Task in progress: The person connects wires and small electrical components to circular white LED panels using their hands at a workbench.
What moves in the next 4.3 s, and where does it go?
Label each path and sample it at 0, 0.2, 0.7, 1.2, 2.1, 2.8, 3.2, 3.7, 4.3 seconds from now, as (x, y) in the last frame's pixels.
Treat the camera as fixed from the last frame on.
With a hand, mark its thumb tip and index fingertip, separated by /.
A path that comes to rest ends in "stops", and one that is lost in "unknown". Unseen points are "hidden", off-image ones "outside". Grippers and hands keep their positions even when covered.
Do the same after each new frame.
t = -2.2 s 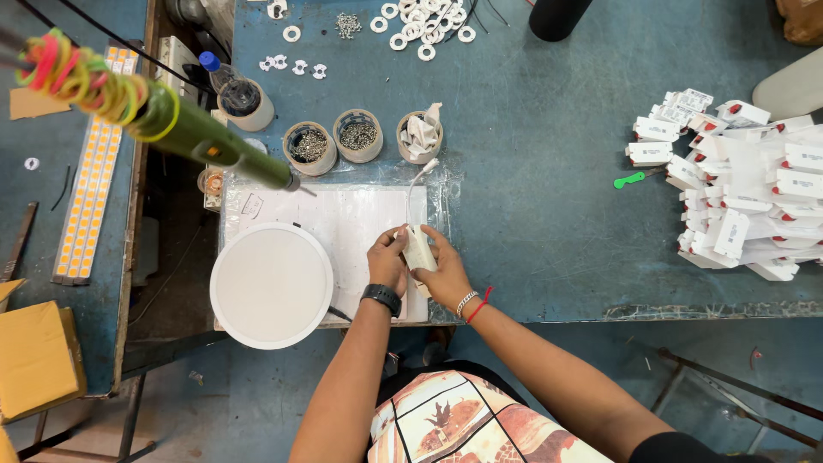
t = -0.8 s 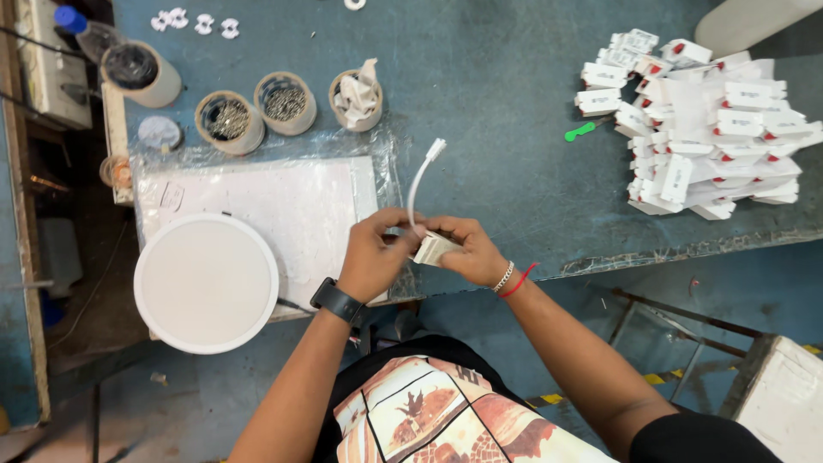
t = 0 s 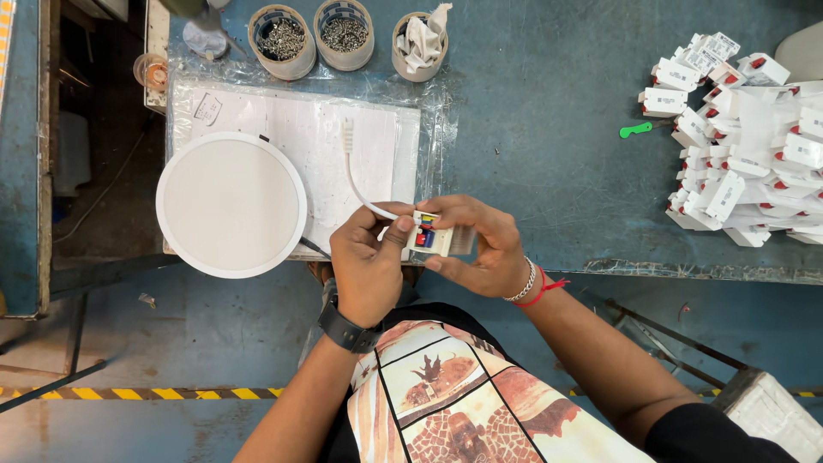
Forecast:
white rectangular LED driver box: (440, 237) (448, 233) (427, 241) (403, 227) (392, 200) (410, 188) (415, 186) (422, 183) (439, 174)
short white cable with connector: (352, 180) (410, 211) (378, 192) (358, 219) (323, 193) (330, 192) (334, 193) (333, 160) (326, 147)
left hand: (407, 217)/(409, 210) (422, 229)/(412, 212) (407, 233)/(408, 221) (388, 227)/(384, 204) (365, 199)/(366, 190) (375, 199)/(368, 198) (378, 201)/(373, 200) (367, 179)/(368, 177) (374, 282)/(385, 277)
right hand: (429, 261)/(435, 225) (426, 257)/(432, 218) (403, 259)/(399, 218) (387, 240)/(379, 217) (394, 218)/(389, 186) (391, 253)/(387, 190) (391, 256)/(392, 191) (402, 244)/(397, 192) (389, 291)/(393, 291)

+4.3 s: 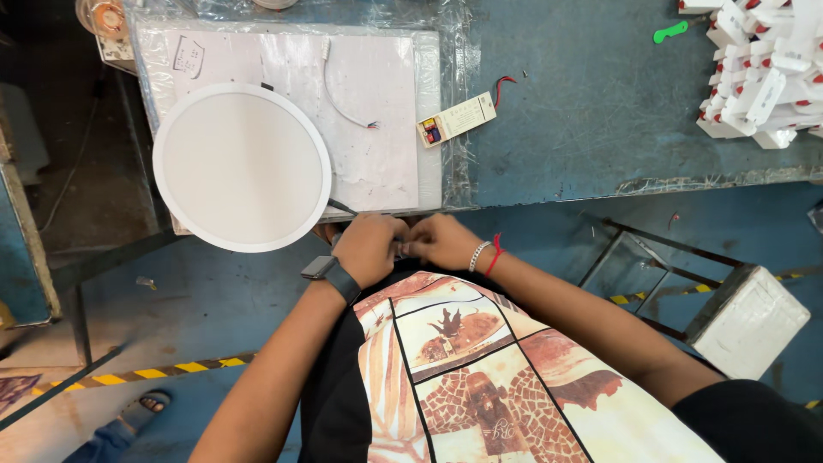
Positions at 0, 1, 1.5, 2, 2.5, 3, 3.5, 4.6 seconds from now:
white rectangular LED driver box: (457, 120) (457, 120) (457, 120) (435, 145) (428, 151) (428, 150) (431, 148) (421, 156)
black lead wire of the LED panel: (343, 208) (331, 202) (320, 203) stops
left hand: (395, 243)/(406, 237) (397, 185)/(397, 183) (383, 186)/(383, 182) (371, 177)/(382, 177) (391, 184)/(392, 180) (396, 192)/(387, 179) (397, 190)/(382, 172) (390, 178)/(391, 180)
right hand: (408, 250)/(411, 249) (407, 185)/(402, 192) (446, 163)/(446, 137) (439, 171)/(408, 156) (418, 182)/(409, 176) (407, 194)/(402, 192) (409, 188)/(407, 188) (438, 184)/(409, 157)

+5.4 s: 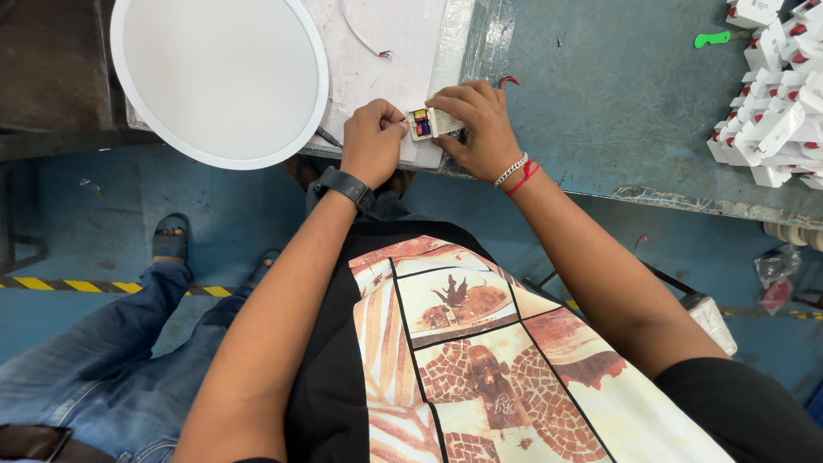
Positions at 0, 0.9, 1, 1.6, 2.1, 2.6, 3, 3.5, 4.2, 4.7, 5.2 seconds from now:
white rectangular LED driver box: (440, 121) (436, 120) (437, 119) (439, 120) (440, 121) (443, 123) (446, 124) (463, 121) (467, 118) (474, 93) (481, 106)
black lead wire of the LED panel: (329, 138) (330, 139) (331, 138) (331, 139) (331, 139) (335, 138) (338, 141) (348, 143) (350, 131) (363, 96) (372, 113)
left hand: (403, 124)/(399, 125) (405, 120)/(400, 115) (406, 119)/(401, 115) (406, 121)/(400, 119) (409, 123)/(404, 118) (411, 122)/(409, 122) (411, 125)/(408, 123) (424, 132)/(421, 128) (428, 115)/(423, 109) (423, 49)/(419, 44) (445, 91)/(439, 84)
right hand: (439, 143)/(430, 104) (430, 142)/(422, 102) (429, 142)/(423, 102) (424, 138)/(420, 102) (427, 139)/(421, 112) (429, 141)/(423, 114) (428, 136)/(430, 111) (431, 134)/(429, 129) (451, 93)/(447, 104) (453, 18)/(447, 26) (304, 240)/(302, 231)

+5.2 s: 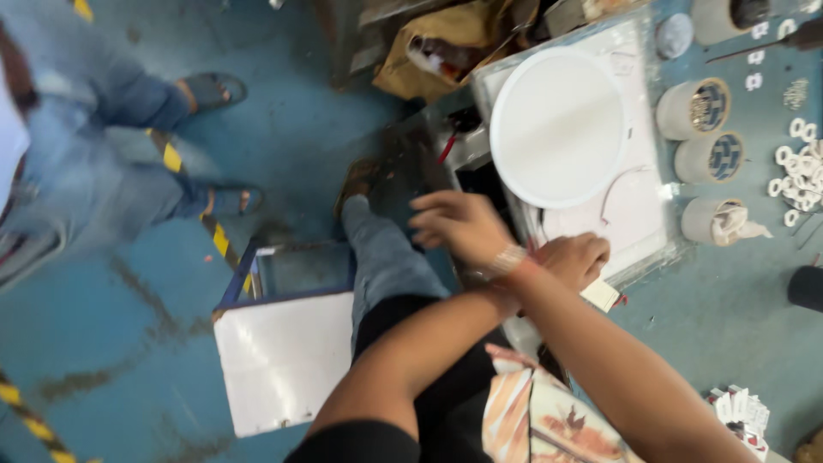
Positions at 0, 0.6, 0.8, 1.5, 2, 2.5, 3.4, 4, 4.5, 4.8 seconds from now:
white rectangular LED driver box: (595, 292) (631, 265) (633, 264) (584, 280) (573, 269) (556, 263) stops
black lead wire of the LED panel: (541, 221) (557, 225) (556, 227) (524, 215) (517, 195) (518, 195) (511, 195) stops
small thin hand screwdriver: hidden (450, 149) (440, 159) (370, 229) (617, 295) (562, 267) (615, 268) (589, 260) stops
left hand: (598, 266)/(599, 261) (604, 283)/(608, 266) (595, 282)/(600, 269) (553, 267)/(553, 263) (540, 248)/(540, 243) stops
right hand: (430, 219)/(422, 210) (443, 148)/(448, 142) (444, 146)/(444, 150) (390, 213)/(388, 213) (607, 279)/(600, 277) (553, 259)/(551, 264) (618, 265)/(613, 260) (582, 258)/(588, 258) stops

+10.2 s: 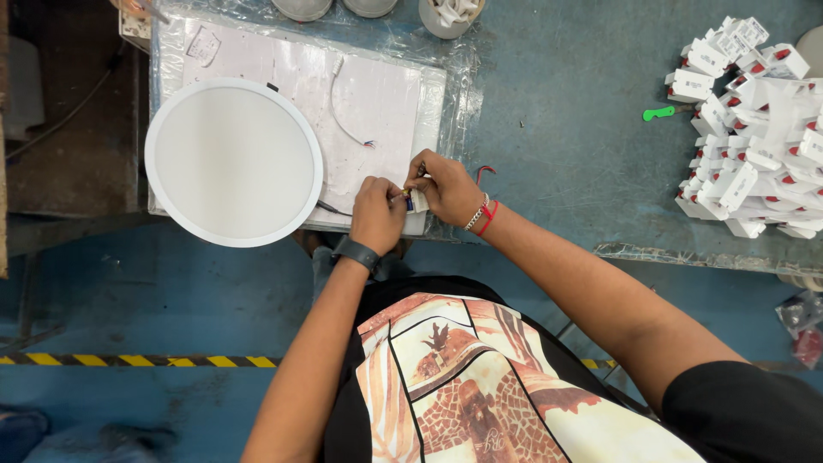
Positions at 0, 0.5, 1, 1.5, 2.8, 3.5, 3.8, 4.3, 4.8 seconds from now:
left hand: (400, 196)/(395, 195) (404, 196)/(397, 195) (397, 200)/(399, 195) (396, 200)/(397, 199) (397, 197)/(395, 195) (397, 196)/(383, 176) (398, 197)/(379, 175) (399, 197)/(389, 177) (399, 196)/(396, 185)

